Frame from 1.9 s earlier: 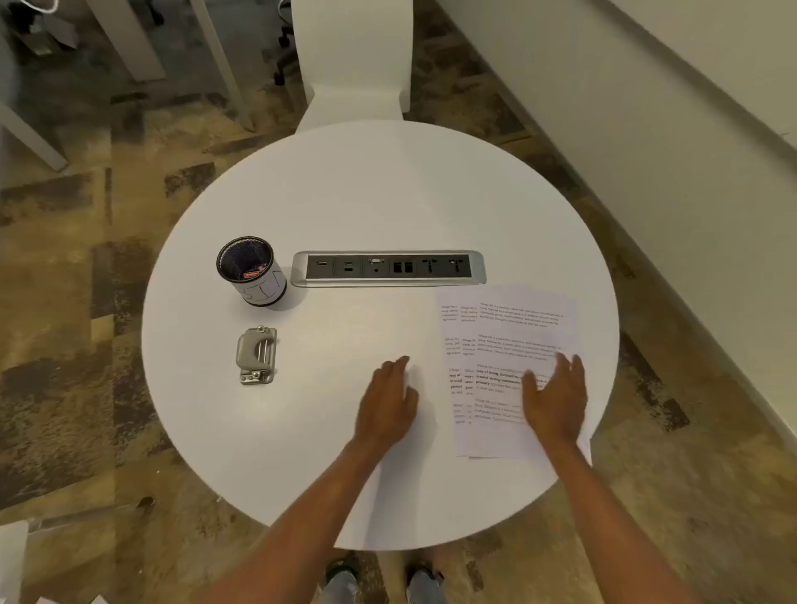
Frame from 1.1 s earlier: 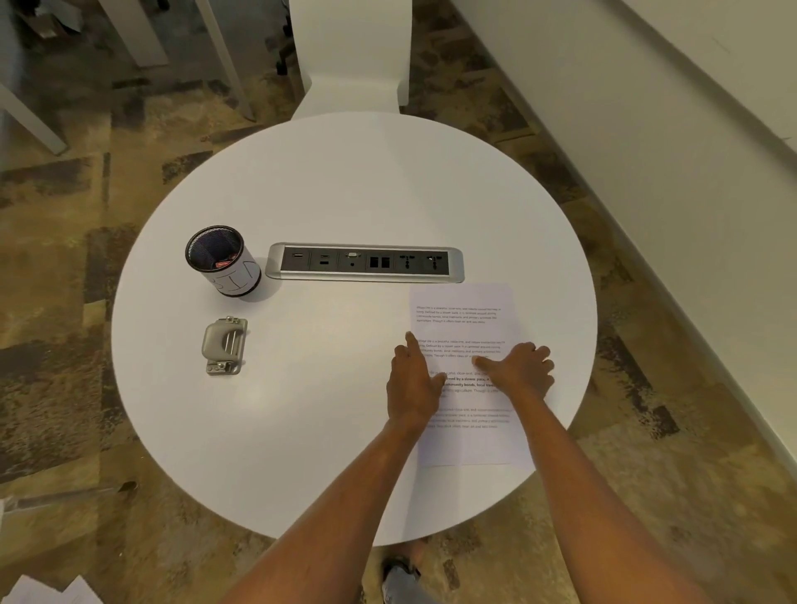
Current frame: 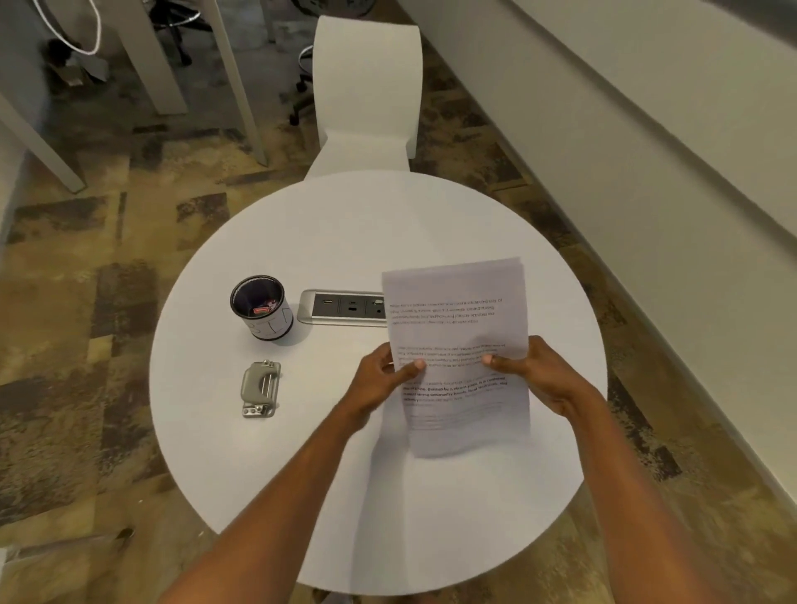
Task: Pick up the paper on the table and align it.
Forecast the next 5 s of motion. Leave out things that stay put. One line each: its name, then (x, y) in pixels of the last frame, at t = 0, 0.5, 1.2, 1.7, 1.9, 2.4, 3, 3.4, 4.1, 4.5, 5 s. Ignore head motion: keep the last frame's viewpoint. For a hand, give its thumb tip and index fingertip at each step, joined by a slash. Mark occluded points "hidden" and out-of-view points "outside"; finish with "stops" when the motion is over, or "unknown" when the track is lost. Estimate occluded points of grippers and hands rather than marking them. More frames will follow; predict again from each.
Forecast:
stack of printed paper sheets: (458, 357) (432, 331) (425, 351) (408, 341) (401, 341) (394, 334) (396, 357) (401, 361) (420, 350) (403, 351) (396, 345)
left hand: (423, 362)/(416, 347) (390, 326)/(393, 312) (375, 361)/(374, 339) (346, 315)/(324, 255) (351, 320)/(352, 310) (326, 322)/(329, 309) (326, 358)/(328, 339) (326, 360)/(329, 342) (349, 338)/(349, 313) (360, 336)/(366, 326) (343, 339)/(348, 328)
right hand: (481, 357)/(474, 339) (461, 342)/(464, 317) (448, 383)/(449, 358) (467, 334)/(457, 331) (455, 333)/(446, 329) (467, 376)/(463, 343) (463, 379)/(467, 355) (466, 383)/(467, 364) (476, 316)/(463, 315) (475, 327)/(467, 319) (449, 363)/(441, 350)

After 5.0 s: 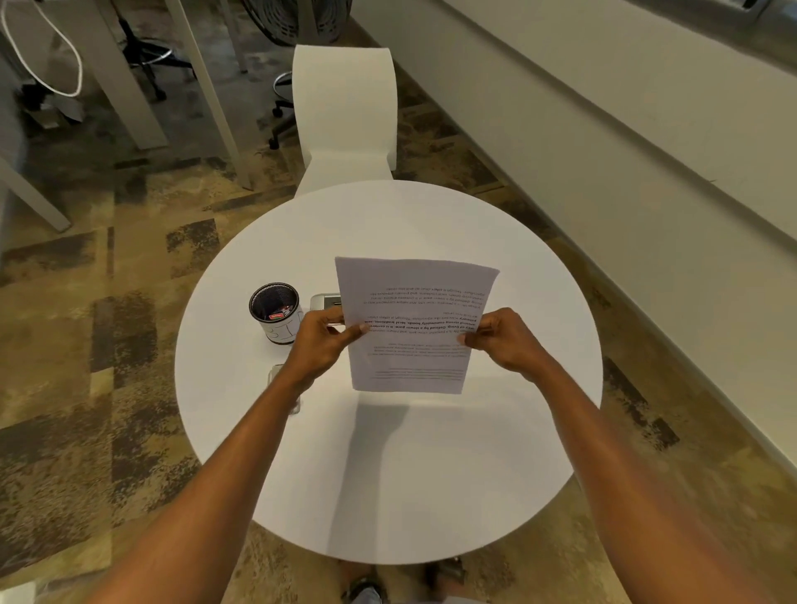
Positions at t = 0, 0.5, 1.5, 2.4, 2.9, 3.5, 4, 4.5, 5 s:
stack of printed paper sheets: (412, 326) (419, 332) (417, 331) (412, 327) (411, 347) (415, 343) (438, 314) (424, 309) (418, 304)
left hand: (365, 325)/(368, 315) (365, 344)/(366, 336) (372, 318)/(368, 286) (341, 332)/(346, 317) (340, 353)/(340, 334) (343, 350)/(335, 331) (398, 320)/(394, 291) (385, 304)/(393, 302) (379, 301)/(388, 297)
right hand: (461, 338)/(452, 328) (462, 361)/(456, 348) (468, 296)/(454, 299) (487, 339)/(480, 318) (481, 357)/(478, 337) (484, 346)/(478, 336) (475, 279)/(461, 274) (482, 285)/(477, 273) (456, 323)/(452, 301)

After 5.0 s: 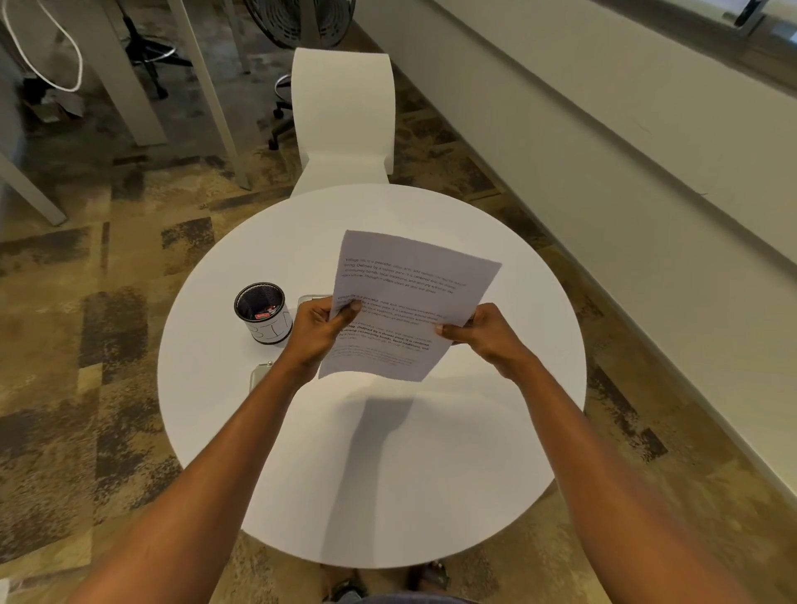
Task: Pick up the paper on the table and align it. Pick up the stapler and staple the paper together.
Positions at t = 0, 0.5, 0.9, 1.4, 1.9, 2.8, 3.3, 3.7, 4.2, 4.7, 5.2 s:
stack of printed paper sheets: (398, 308) (406, 309) (402, 320) (403, 318) (412, 322) (415, 384) (418, 393) (422, 394) (443, 400) (438, 400) (428, 398)
metal hole punch: (259, 376) (259, 376) (259, 376) (259, 376) (259, 376) (259, 376) (242, 376) (265, 373) (356, 368) (369, 370) (373, 368)
left hand: (360, 304)/(369, 300) (357, 312)/(363, 299) (349, 329)/(353, 322) (352, 340)/(357, 336) (351, 335)/(358, 337) (239, 383)/(244, 387) (258, 375)/(258, 382) (278, 381)/(276, 379) (357, 381)/(355, 380) (364, 383)/(364, 380) (364, 377)/(360, 374)
right hand: (436, 328)/(432, 306) (449, 309)/(443, 296) (448, 338)/(442, 331) (443, 335)/(436, 329) (452, 338)/(446, 334) (450, 385)/(445, 382) (450, 394)/(446, 389) (454, 396)/(451, 392) (475, 406)/(470, 402) (470, 404)/(467, 401) (458, 404)/(456, 400)

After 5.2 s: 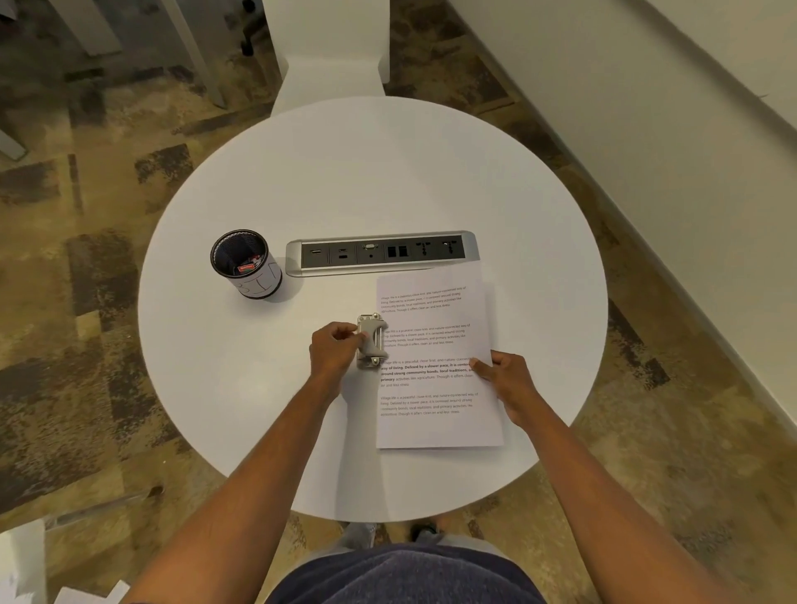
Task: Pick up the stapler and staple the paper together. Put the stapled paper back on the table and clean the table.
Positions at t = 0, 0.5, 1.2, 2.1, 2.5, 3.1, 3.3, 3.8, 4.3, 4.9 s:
stack of printed paper sheets: (435, 355) (427, 354) (425, 358) (426, 358) (430, 339) (434, 343) (437, 342) (458, 302) (465, 276) (471, 281)
metal hole punch: (371, 341) (369, 341) (368, 342) (355, 342) (297, 346) (264, 357) stops
left hand: (364, 335)/(359, 331) (366, 331)/(356, 333) (362, 337)/(332, 350) (348, 336)/(344, 337) (288, 340)/(285, 338) (254, 351)/(253, 350) (248, 342)/(242, 347) (392, 312)/(393, 306) (395, 283)/(400, 274) (400, 289)/(400, 287)
right hand: (468, 360)/(465, 356) (460, 361)/(457, 356) (457, 362)/(455, 358) (460, 364)/(455, 360) (462, 346)/(459, 340) (467, 349)/(464, 342) (471, 348)/(467, 341) (502, 315)/(493, 305) (510, 298)/(504, 289) (507, 307)/(504, 299)

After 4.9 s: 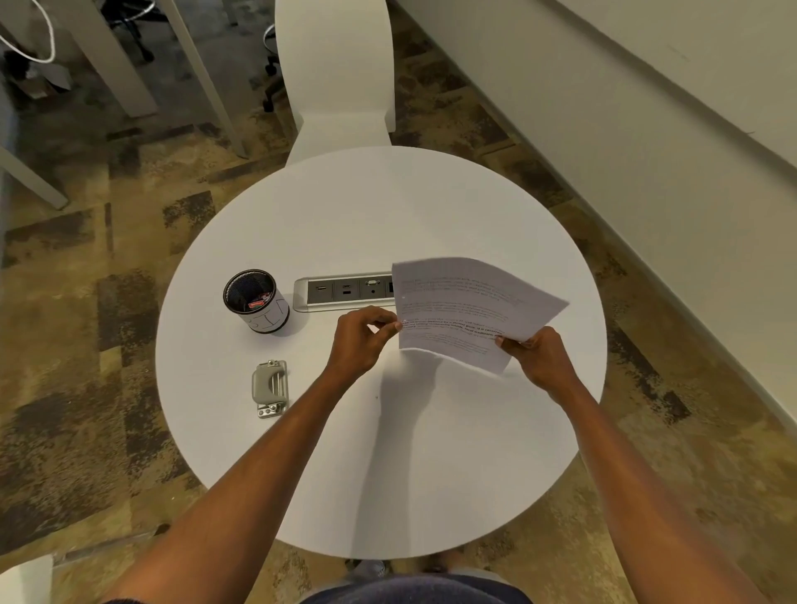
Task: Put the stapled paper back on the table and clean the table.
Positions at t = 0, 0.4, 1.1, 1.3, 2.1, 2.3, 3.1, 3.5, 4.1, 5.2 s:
stack of printed paper sheets: (463, 314) (475, 305) (469, 294) (478, 294) (506, 366) (510, 373) (508, 375) (499, 367) stops
left hand: (397, 323)/(396, 320) (401, 318)/(399, 316) (393, 319)/(393, 320) (398, 322)/(401, 325) (440, 368)/(443, 369) (447, 384)/(448, 388) (460, 386)/(458, 392) (386, 390)/(389, 387) (323, 422)/(313, 395) (321, 430)/(310, 401)
right hand: (500, 338)/(497, 331) (503, 339)/(499, 325) (516, 324)/(508, 325) (527, 330)/(518, 330) (550, 372)/(548, 360) (551, 383)/(552, 375) (555, 375)/(558, 375) (488, 386)/(487, 385) (380, 397)/(385, 407) (292, 338)/(291, 345)

